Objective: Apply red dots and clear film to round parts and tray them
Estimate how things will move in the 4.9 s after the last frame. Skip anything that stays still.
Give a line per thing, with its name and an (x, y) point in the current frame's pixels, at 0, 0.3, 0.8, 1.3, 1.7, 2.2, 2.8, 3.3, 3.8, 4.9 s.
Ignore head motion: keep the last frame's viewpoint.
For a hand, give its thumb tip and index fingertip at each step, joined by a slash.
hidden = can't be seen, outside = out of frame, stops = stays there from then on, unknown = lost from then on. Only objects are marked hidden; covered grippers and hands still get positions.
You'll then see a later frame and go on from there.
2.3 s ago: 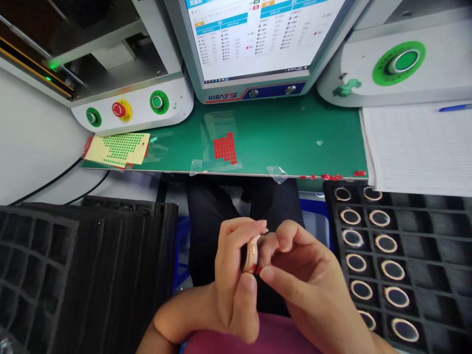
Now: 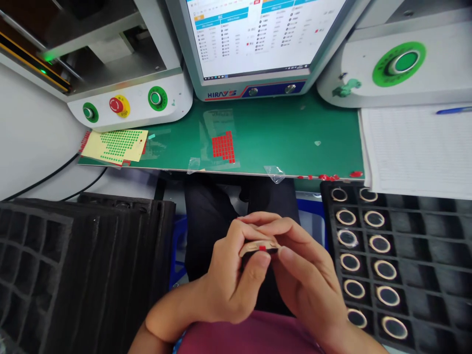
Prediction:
rose-gold round smartwatch case: (260, 249) (266, 255) (273, 257) (257, 252) (253, 268) (260, 272) (246, 146) (243, 152) stops
left hand: (267, 257)/(274, 253) (275, 268)/(287, 253) (284, 271)/(294, 250) (253, 238)/(264, 258) (244, 230)/(267, 280) (251, 238)/(272, 291) (249, 144)/(246, 140) (282, 215)/(283, 200) (314, 285)/(309, 276) outside
right hand: (278, 245)/(264, 239) (271, 247)/(265, 242) (271, 246)/(273, 250) (300, 274)/(278, 235) (266, 306)/(252, 234) (279, 323)/(258, 243) (313, 202)/(344, 196) (295, 231)/(340, 229) (295, 256)/(398, 271) unknown

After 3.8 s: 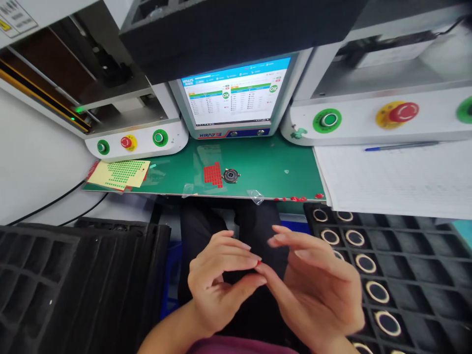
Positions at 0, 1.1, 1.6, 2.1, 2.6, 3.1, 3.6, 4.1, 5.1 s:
rose-gold round smartwatch case: hidden hidden hidden outside (211, 264) (216, 277) (216, 272) (218, 274) (219, 257)
left hand: (269, 274)/(264, 266) outside outside (28, 353)/outside (215, 269)/(204, 272) (226, 335)/(225, 258) (236, 302)/(221, 247) (238, 307)/(224, 252) (218, 287)/(232, 245)

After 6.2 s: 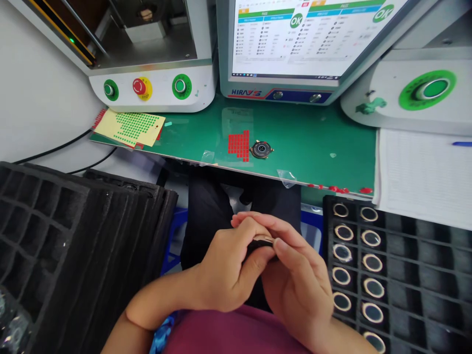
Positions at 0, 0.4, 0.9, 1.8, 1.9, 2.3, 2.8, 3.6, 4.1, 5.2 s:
rose-gold round smartwatch case: (261, 149) (261, 149) (261, 149) (261, 149) (261, 149) (261, 149) (261, 149) (258, 150) (256, 142) (265, 135)
rose-gold round smartwatch case: (260, 242) (272, 250) (263, 251) (271, 268) (268, 268) (258, 250) (322, 198) (327, 189) (314, 158) (299, 144)
left hand: (273, 249)/(275, 258) (278, 255)/(284, 260) (264, 226)/(272, 260) (269, 229)/(275, 283) (267, 231)/(273, 277) (260, 213)/(261, 244) (283, 156)/(278, 148) (257, 154)/(263, 138) (261, 147)/(266, 137) unknown
right hand: (276, 237)/(258, 218) (281, 238)/(261, 224) (273, 290)/(279, 223) (265, 291)/(318, 254) (261, 293)/(308, 258) (258, 265)/(286, 227) (307, 194)/(386, 159) (318, 181)/(388, 146) (312, 161)/(330, 144) unknown

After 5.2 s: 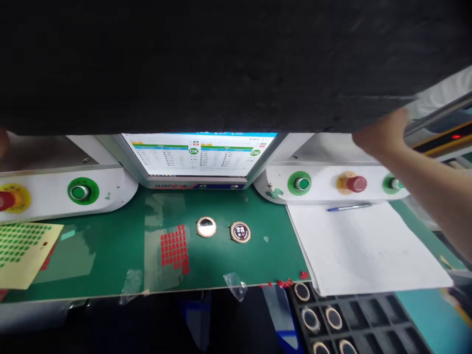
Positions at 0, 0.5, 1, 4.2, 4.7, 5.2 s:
rose-gold round smartwatch case: hidden hidden (114, 232) (145, 242) stops
rose-gold round smartwatch case: hidden hidden (321, 229) (296, 230) stops

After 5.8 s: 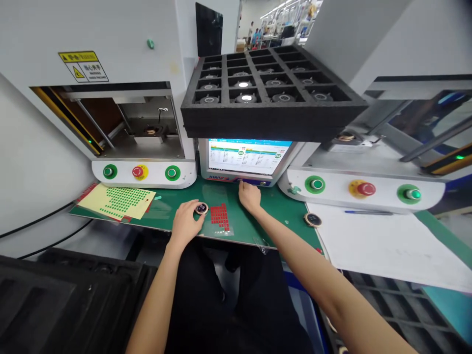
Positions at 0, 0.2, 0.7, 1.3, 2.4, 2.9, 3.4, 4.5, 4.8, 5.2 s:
rose-gold round smartwatch case: (201, 208) (201, 207) (241, 265) (259, 305) (275, 313) (232, 271) (236, 273) (252, 281) (253, 277) (417, 334)
piece of clear film: (263, 247) (263, 247) (263, 247) (263, 247) (263, 247) (265, 244) (272, 257) hidden hidden hidden
left hand: (201, 214)/(203, 206) (205, 213)/(206, 207) (239, 258)/(248, 249) (255, 305)/(270, 291) (269, 312)/(286, 300) (236, 257)/(241, 265) (246, 265)/(243, 269) (251, 273)/(257, 266) (256, 278)/(256, 264) (294, 286)/(285, 274)
right hand: (234, 188)/(239, 186) (232, 186)/(237, 184) (264, 264)/(265, 264) (276, 304)/(282, 311) (298, 318)/(300, 334) (272, 251)/(285, 254) (279, 262)/(300, 260) (260, 284)/(282, 267) (280, 279)/(294, 265) (393, 307)/(409, 308)

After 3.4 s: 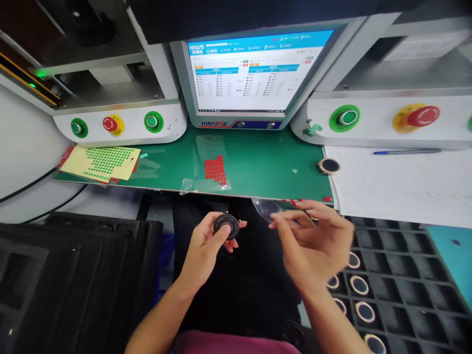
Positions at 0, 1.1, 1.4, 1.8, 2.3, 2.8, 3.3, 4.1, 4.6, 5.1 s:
rose-gold round smartwatch case: (226, 227) (243, 234) (245, 230) (403, 262) hidden hidden hidden (383, 220) stops
rose-gold round smartwatch case: (330, 165) (330, 165) (330, 165) (330, 165) (330, 165) (330, 165) (326, 149) (276, 244) (276, 268) (275, 265)
left hand: (235, 222)/(233, 224) (240, 230)/(249, 221) (248, 232)/(248, 218) (289, 236)/(281, 223) (267, 239)/(259, 233) (307, 227)/(307, 227) (341, 162)/(348, 158) (288, 248)/(298, 243) (274, 272)/(294, 264) (272, 272)/(293, 262)
right hand: (275, 215)/(302, 213) (251, 239)/(278, 222) (274, 236)/(293, 217) (388, 243)/(405, 242) unknown

